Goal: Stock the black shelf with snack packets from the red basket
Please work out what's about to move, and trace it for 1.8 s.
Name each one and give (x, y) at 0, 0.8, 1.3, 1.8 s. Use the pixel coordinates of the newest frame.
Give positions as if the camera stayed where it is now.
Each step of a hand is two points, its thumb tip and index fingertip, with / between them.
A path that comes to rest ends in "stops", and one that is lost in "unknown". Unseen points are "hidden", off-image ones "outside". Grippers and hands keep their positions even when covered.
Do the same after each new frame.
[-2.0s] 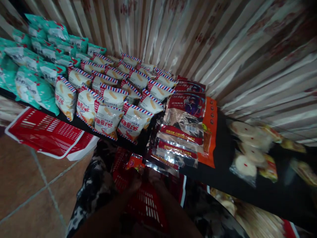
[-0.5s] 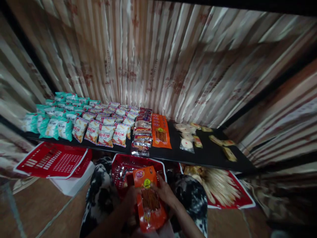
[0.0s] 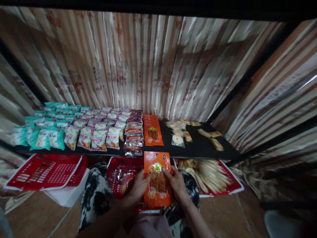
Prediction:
orange snack stick packet: (158, 179) (163, 151) (156, 140) (155, 139)
right hand: (163, 168)/(164, 169) (168, 147)/(168, 143) (161, 137)/(161, 135) (159, 136)/(160, 134)

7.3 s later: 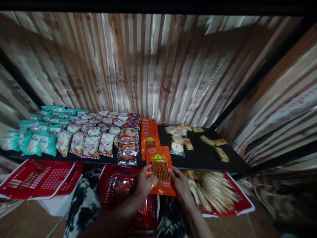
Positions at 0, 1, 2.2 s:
orange snack stick packet: (160, 170) (153, 152) (153, 152)
left hand: (154, 175)/(151, 166) (150, 163)/(147, 157) (149, 165)/(147, 158)
right hand: (169, 168)/(166, 165) (161, 150)/(161, 148) (161, 149)/(161, 147)

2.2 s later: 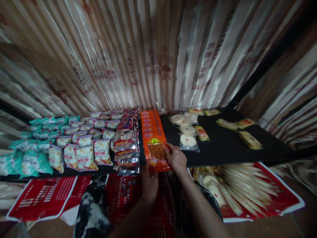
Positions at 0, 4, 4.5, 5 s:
orange snack stick packet: hidden (139, 207) (148, 209) (168, 181)
left hand: (155, 169)/(151, 160) (125, 223)/(127, 216) (129, 226)/(131, 216) (157, 206)/(154, 187)
right hand: (167, 147)/(167, 144) (142, 214)/(144, 196) (151, 222)/(152, 217) (178, 185)/(177, 184)

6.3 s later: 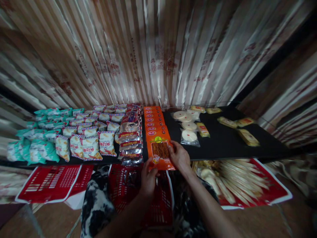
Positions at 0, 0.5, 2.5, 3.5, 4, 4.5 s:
red and silver snack packet: hidden hidden (155, 185) hidden hidden (142, 205)
left hand: (157, 167)/(154, 158) (158, 167)/(154, 159) (135, 197)/(135, 199) (142, 201)/(140, 202) (139, 206)/(141, 197) (138, 222)/(136, 195)
right hand: (170, 146)/(170, 142) (171, 147)/(170, 144) (160, 190)/(156, 185) unknown

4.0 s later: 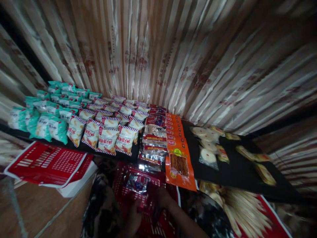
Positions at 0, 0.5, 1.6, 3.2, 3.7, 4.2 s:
red and silver snack packet: hidden (151, 217) (158, 204) hidden (181, 148) (168, 120)
left hand: (141, 214)/(144, 204) (143, 233)/(142, 203) (149, 219)/(153, 209) unknown

